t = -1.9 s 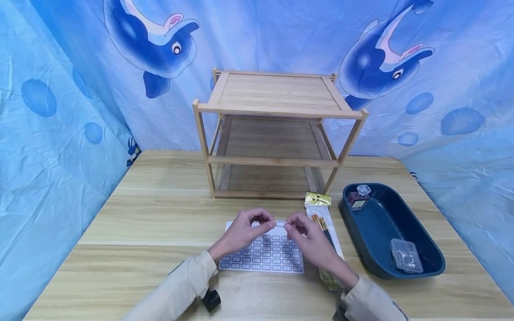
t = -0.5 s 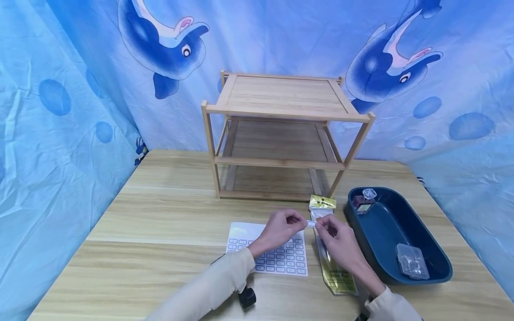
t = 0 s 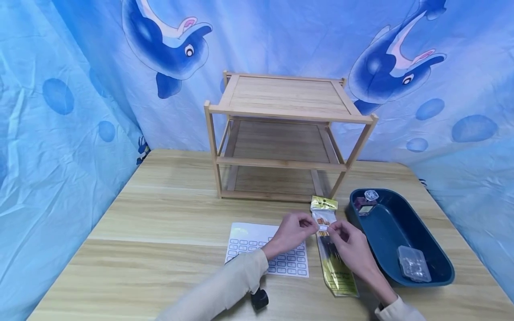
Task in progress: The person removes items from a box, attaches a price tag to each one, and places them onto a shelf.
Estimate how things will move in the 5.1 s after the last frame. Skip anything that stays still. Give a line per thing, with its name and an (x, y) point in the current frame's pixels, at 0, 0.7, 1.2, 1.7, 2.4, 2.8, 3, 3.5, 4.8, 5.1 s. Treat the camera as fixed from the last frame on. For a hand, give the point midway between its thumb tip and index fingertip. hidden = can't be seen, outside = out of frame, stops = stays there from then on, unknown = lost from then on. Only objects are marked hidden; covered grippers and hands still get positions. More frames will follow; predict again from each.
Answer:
small white price label: (324, 228) (329, 232) (329, 235) (330, 238) stops
left hand: (315, 230) (321, 234) (321, 237) (322, 240) (320, 242) (320, 244) (320, 245) (320, 244) (317, 234) (318, 235)
right hand: (326, 232) (332, 236) (332, 239) (333, 241) (333, 243) (333, 243) (333, 243) (333, 243) (337, 245) (339, 246)

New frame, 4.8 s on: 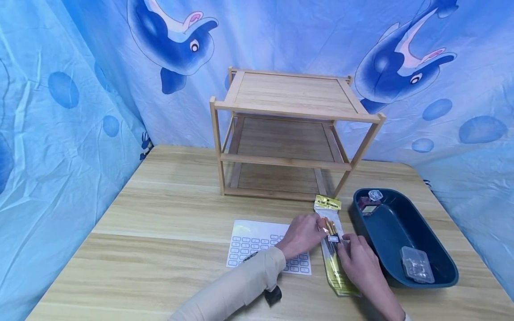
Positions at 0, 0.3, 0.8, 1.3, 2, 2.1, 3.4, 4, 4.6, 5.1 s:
small white price label: (333, 239) (333, 239) (335, 237) (334, 237) (338, 231) (338, 232) (339, 228) (342, 227) stops
yellow and clear pack of artist brushes: (335, 244) (335, 244) (335, 242) (331, 242) (335, 235) (335, 235) (339, 231) (343, 231) stops
left hand: (320, 233) (320, 234) (324, 230) (321, 227) (324, 222) (324, 222) (307, 209) (251, 169) (211, 152) (208, 149)
right hand: (339, 244) (341, 246) (341, 243) (342, 240) (345, 232) (345, 232) (345, 227) (348, 227) stops

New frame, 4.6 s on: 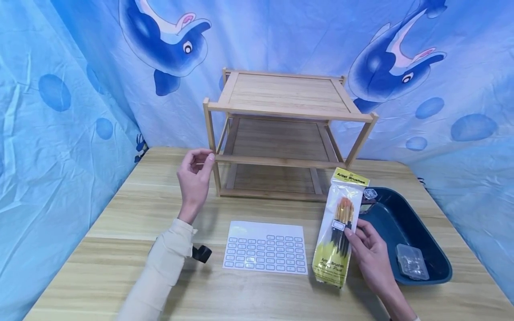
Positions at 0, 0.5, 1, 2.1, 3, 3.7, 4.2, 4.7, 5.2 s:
small white price label: (339, 226) (339, 225) (338, 223) (344, 199) (344, 137) (333, 94) (323, 80) (311, 76) (304, 72)
yellow and clear pack of artist brushes: (340, 228) (340, 227) (339, 225) (345, 198) (347, 136) (335, 98) (325, 85) (313, 81) (305, 79)
right hand: (345, 225) (346, 225) (344, 222) (351, 198) (353, 135) (341, 92) (330, 78) (316, 74) (308, 71)

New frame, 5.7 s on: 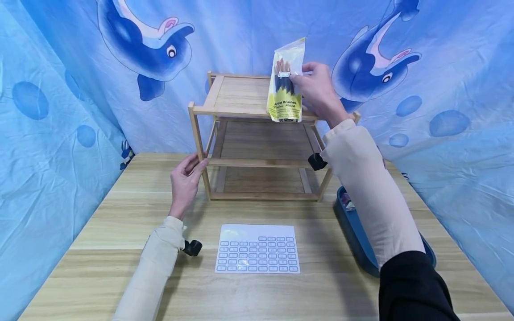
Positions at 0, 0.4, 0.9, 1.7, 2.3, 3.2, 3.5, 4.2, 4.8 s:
yellow and clear pack of artist brushes: (286, 81) (283, 85) (280, 91) (279, 92) stops
left hand: (198, 156) (197, 156) (197, 156) (197, 156) (197, 156) (197, 156) (197, 156) (193, 170) (229, 187)
right hand: (289, 72) (286, 77) (281, 81) (288, 86) (287, 86) (319, 90) (335, 105) (369, 151) (390, 179)

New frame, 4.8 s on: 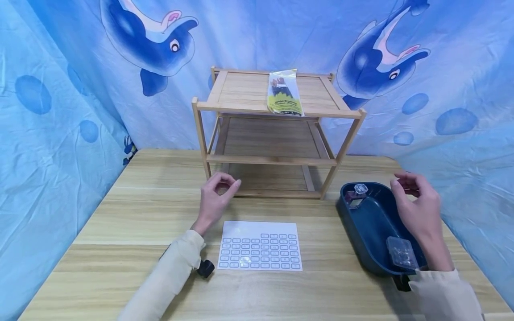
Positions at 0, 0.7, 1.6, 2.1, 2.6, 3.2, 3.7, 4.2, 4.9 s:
left hand: (232, 184) (265, 191) (306, 189) (319, 192) (333, 196) (343, 200) (347, 195) (353, 193) (361, 188)
right hand: (395, 178) (417, 206) (443, 235) (443, 242) (442, 248) (440, 253) stops

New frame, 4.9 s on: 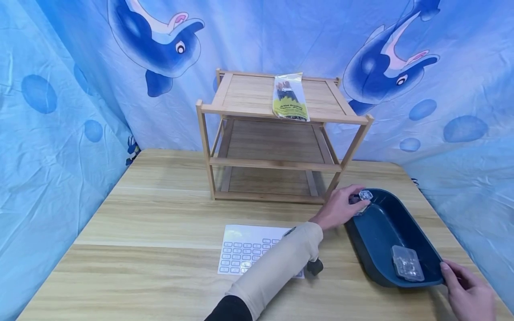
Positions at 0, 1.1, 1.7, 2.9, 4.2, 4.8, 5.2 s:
small glass ink bottle with clear cap: (361, 202) (362, 202) (361, 202) (361, 203) (369, 208) (352, 216) (339, 225)
left hand: (366, 195) (366, 195) (365, 195) (364, 196) (373, 197) (354, 205) (340, 216)

